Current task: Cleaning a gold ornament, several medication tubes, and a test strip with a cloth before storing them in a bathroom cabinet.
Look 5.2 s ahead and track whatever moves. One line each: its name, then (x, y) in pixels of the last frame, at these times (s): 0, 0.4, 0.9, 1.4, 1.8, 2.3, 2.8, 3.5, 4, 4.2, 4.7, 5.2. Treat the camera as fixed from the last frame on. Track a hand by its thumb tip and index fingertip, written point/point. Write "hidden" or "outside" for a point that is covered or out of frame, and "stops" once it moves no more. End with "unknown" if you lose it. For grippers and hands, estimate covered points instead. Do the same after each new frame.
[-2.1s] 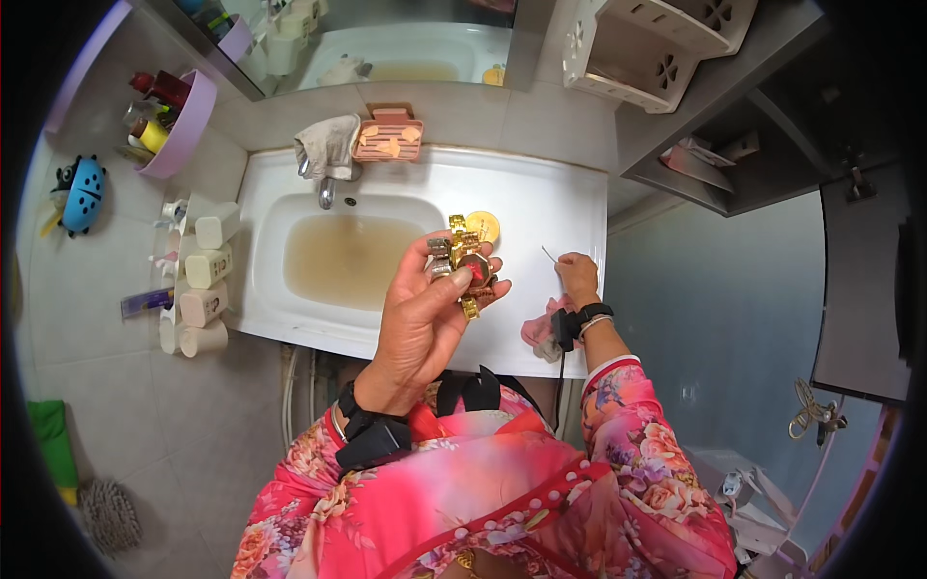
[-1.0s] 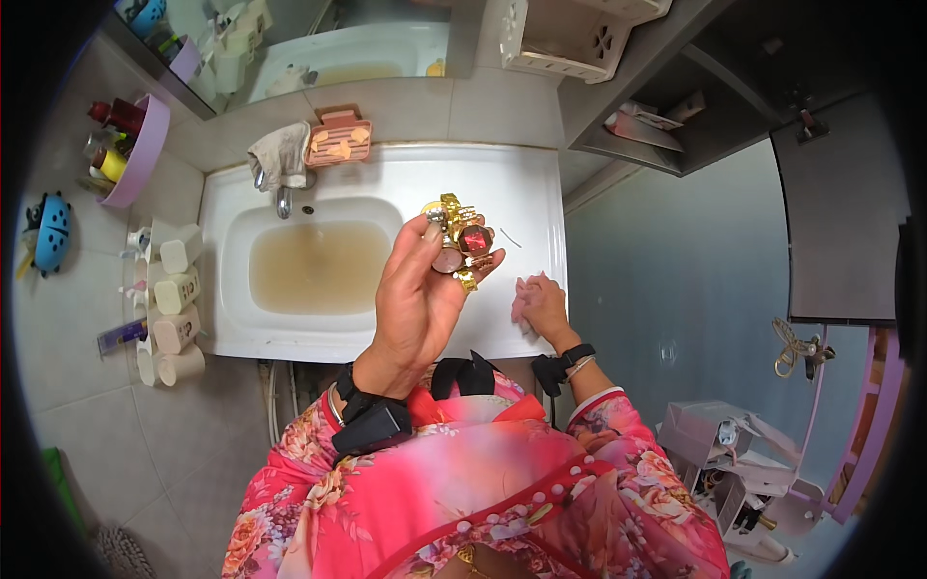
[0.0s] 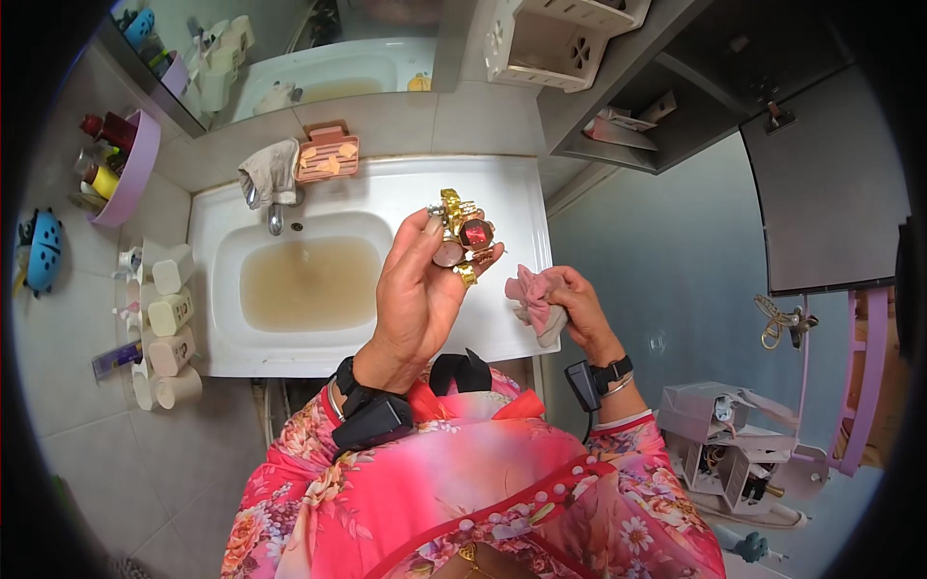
pink and grey cloth: (535, 303) (549, 290) (776, 128) (669, 56) (714, 68) (658, 46) (702, 74) (665, 52) (679, 72) (707, 87) (645, 51) (692, 80)
red-faced watch: (475, 234) (476, 228) (463, 232) (454, 229) (469, 220) (455, 219) (485, 229) (464, 233) (474, 234) stops
gold watch: (455, 217) (455, 207) (445, 207) (441, 206) (458, 196) (443, 196) (476, 202) (455, 205) (465, 205) stops
silver watch: (446, 250) (446, 243) (434, 243) (430, 241) (447, 229) (432, 231) (461, 236) (441, 240) (450, 243) stops
left hand: (431, 220)/(451, 202) (433, 215)/(453, 189) (423, 214)/(446, 196) (417, 213)/(440, 198) (436, 204)/(457, 187) (424, 205)/(443, 187) (455, 209)/(470, 190) (435, 211)/(455, 195) (442, 213)/(461, 194) (449, 216)/(472, 196) unknown
right hand: (546, 291)/(542, 271) (548, 284)/(546, 266) (777, 131)/(780, 110) (652, 40)/(654, 33) (688, 44)/(685, 43) (628, 11)/(630, 3) (670, 51)/(669, 36) (640, 22)/(643, 13) (649, 39)/(650, 28) (685, 59)/(692, 56) (636, 31)/(637, 23) (685, 58)/(690, 52)

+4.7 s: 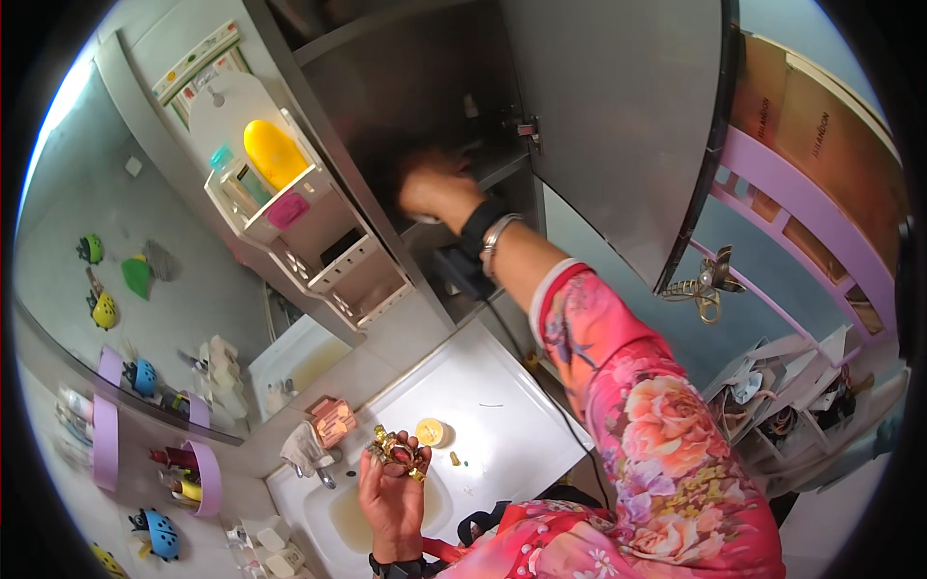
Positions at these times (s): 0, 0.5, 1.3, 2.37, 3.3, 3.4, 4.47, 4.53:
pink and grey cloth: (419, 211) (457, 195) (450, 275) (524, 447) stops
red-faced watch: (406, 450) (405, 451) (367, 467) (429, 462) (452, 452) (450, 447) hidden hidden
gold watch: (389, 437) (389, 436) (352, 457) (407, 454) (422, 440) (424, 442) (399, 460) (391, 466)
silver watch: (396, 462) (395, 462) (359, 482) (412, 476) (425, 460) (424, 459) (391, 470) (384, 476)
right hand: (410, 193)/(410, 180) (446, 175)/(449, 162) (427, 260)/(422, 258) (433, 455)/(440, 446) (441, 439)/(443, 437) (440, 436)/(442, 437) (370, 174)/(373, 161) (360, 175)/(362, 160)

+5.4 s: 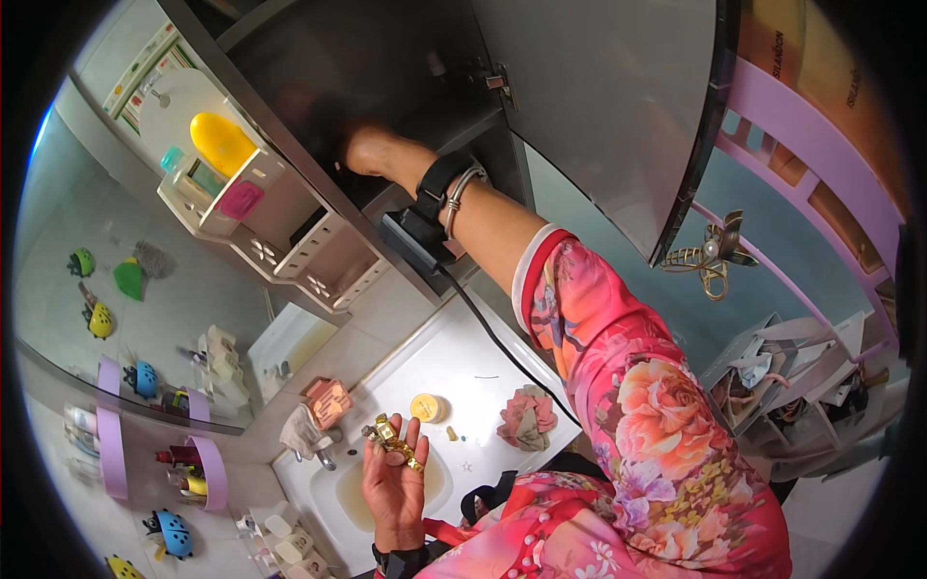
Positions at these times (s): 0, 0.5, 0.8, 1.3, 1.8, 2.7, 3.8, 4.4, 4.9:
gold watch: (397, 444) (395, 445) (395, 445) (391, 446) (387, 447) (405, 417) (427, 410) (434, 414) (443, 414)
silver watch: (391, 455) (390, 456) (390, 457) (386, 460) (382, 463) (385, 436) (389, 431) stops
right hand: (349, 152)/(341, 145) (341, 163)/(330, 158) (355, 150)/(345, 142) (354, 161)/(343, 154) (339, 165)/(345, 157) (387, 401)/(389, 403) (425, 414)/(426, 413) (427, 424)/(432, 410) (429, 407)/(435, 413)

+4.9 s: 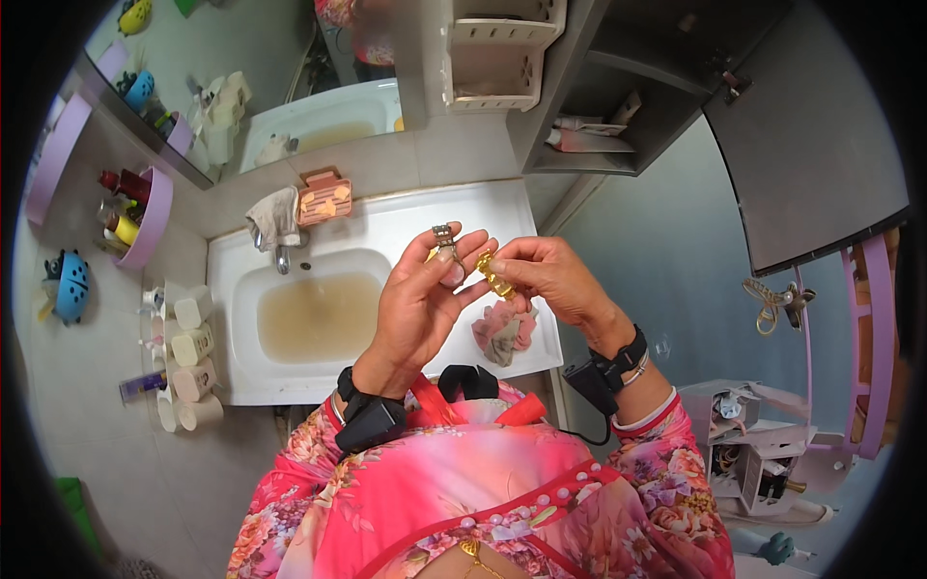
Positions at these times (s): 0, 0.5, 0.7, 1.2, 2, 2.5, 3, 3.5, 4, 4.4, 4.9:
gold watch: (494, 275) (488, 285) (503, 255) (610, 31) (580, 28) (593, 23) stops
silver watch: (448, 261) (459, 256) (458, 244) (437, 252) (414, 263) (422, 260) (455, 244) (468, 251) (476, 242) (478, 238) (497, 230)
left hand: (447, 253)/(458, 221) (457, 252)/(467, 229) (454, 241)/(465, 221) (429, 242)/(440, 225) (405, 253)/(415, 234) (417, 258)/(425, 232) (459, 256)/(467, 200) (467, 264)/(466, 205) (460, 247)/(470, 214) (453, 234)/(476, 206) (465, 221)/(486, 207)
right hand: (500, 259)/(494, 269) (495, 276)/(497, 283) (516, 246)/(511, 254) outside/(602, 20) outside/(566, 6) outside (495, 226)/(484, 217) (477, 216)/(470, 232) (496, 215)/(484, 222) (511, 250)/(490, 207) (505, 238)/(501, 211)

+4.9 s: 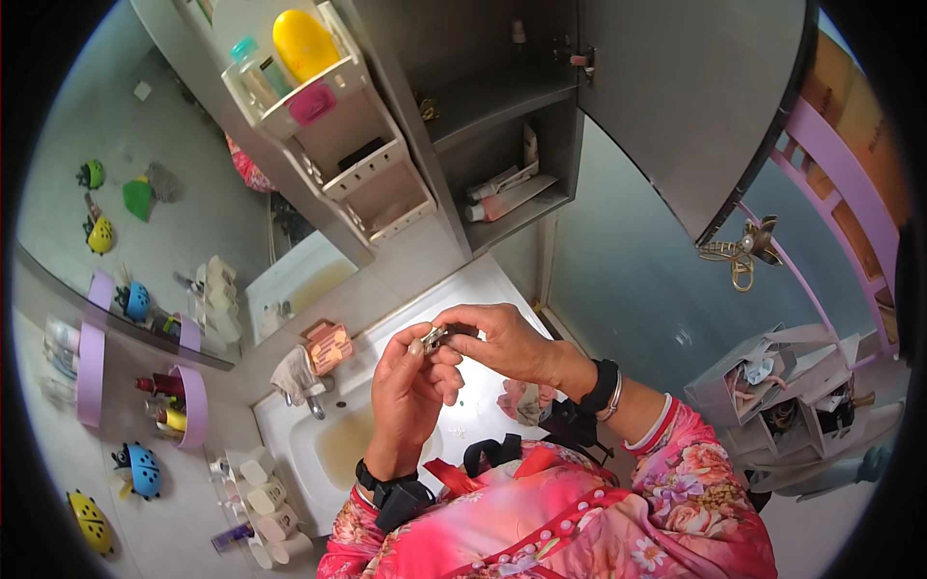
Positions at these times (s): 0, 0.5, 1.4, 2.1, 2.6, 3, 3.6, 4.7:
silver watch: (435, 339) (456, 81) (439, 97) stops
left hand: (411, 341)/(426, 320) (412, 362)/(425, 341) (398, 383)/(407, 367) unknown
right hand: (450, 338)/(439, 317) (474, 72)/(460, 64) (449, 86)/(424, 86) (447, 95)/(430, 76) (455, 78)/(438, 71) (464, 87)/(451, 75) (456, 94)/(447, 88) (523, 405)/(518, 376)

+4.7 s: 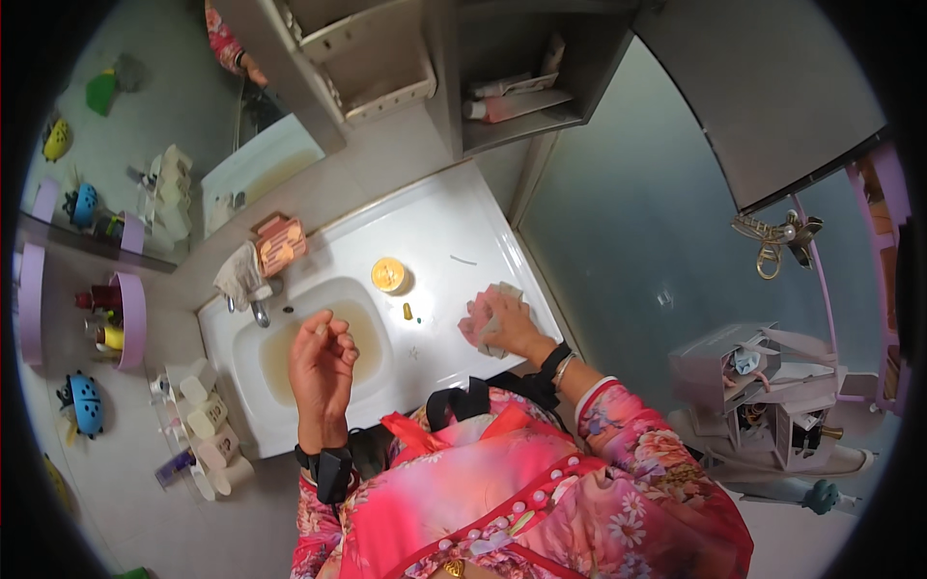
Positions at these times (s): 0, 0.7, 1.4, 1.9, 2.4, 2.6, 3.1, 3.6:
pink and grey cloth: (488, 318) (503, 300) (520, 283) outside (549, 2) (609, 10) (568, 215) (584, 250)
bunch of pink and white tubes: (513, 100) (513, 100) (513, 100) (513, 100) (513, 100) (513, 100) (528, 89) (528, 90)
left hand: (317, 327)/(324, 312) (400, 276)/(408, 268) (439, 224)/(448, 217) (384, 266)/(391, 258) (373, 265)/(383, 256) (397, 253)/(406, 245) (508, 129)/(507, 104) (502, 104)/(494, 85)
right hand: (483, 331)/(482, 299) (487, 315)/(485, 304) (513, 279)/(511, 260) (562, 36)/(597, 10) (502, 57)/(523, 13) (560, 54)/(592, 23) (548, 230)/(565, 198) (562, 268)/(575, 238)

